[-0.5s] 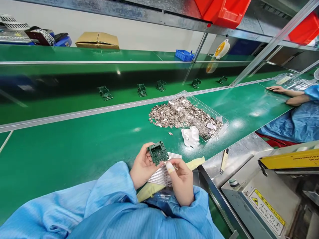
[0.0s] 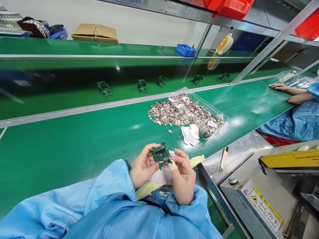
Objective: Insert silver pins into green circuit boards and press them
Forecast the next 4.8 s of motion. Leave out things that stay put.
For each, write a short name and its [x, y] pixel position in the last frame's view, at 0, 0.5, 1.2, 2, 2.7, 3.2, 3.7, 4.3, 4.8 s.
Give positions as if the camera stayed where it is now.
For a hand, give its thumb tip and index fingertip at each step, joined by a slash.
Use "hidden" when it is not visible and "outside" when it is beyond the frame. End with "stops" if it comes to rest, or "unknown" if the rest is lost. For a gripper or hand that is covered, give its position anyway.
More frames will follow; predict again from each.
green circuit board: [161, 155] [162, 159] [160, 161] [165, 167] [179, 160] [180, 161] [179, 160] stops
left hand: [164, 164]/[158, 147] [162, 162]/[161, 152] [163, 165]/[161, 154] [166, 171]/[164, 159] [181, 164]/[178, 152] [182, 165]/[180, 153] [183, 164]/[179, 152] stops
right hand: [170, 164]/[170, 162] [165, 164]/[166, 163] [164, 164]/[168, 165] [175, 171]/[178, 168] [180, 178]/[175, 182] [180, 180]/[174, 183] [179, 180]/[174, 182] [178, 181]/[172, 186] [184, 184]/[180, 181]

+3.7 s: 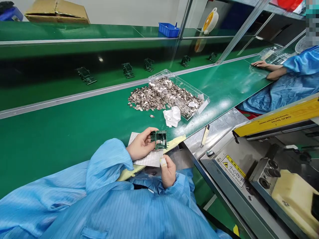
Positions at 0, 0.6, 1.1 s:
right hand: [162, 159]/[158, 162] [161, 160]/[157, 165] [167, 162]/[164, 160]

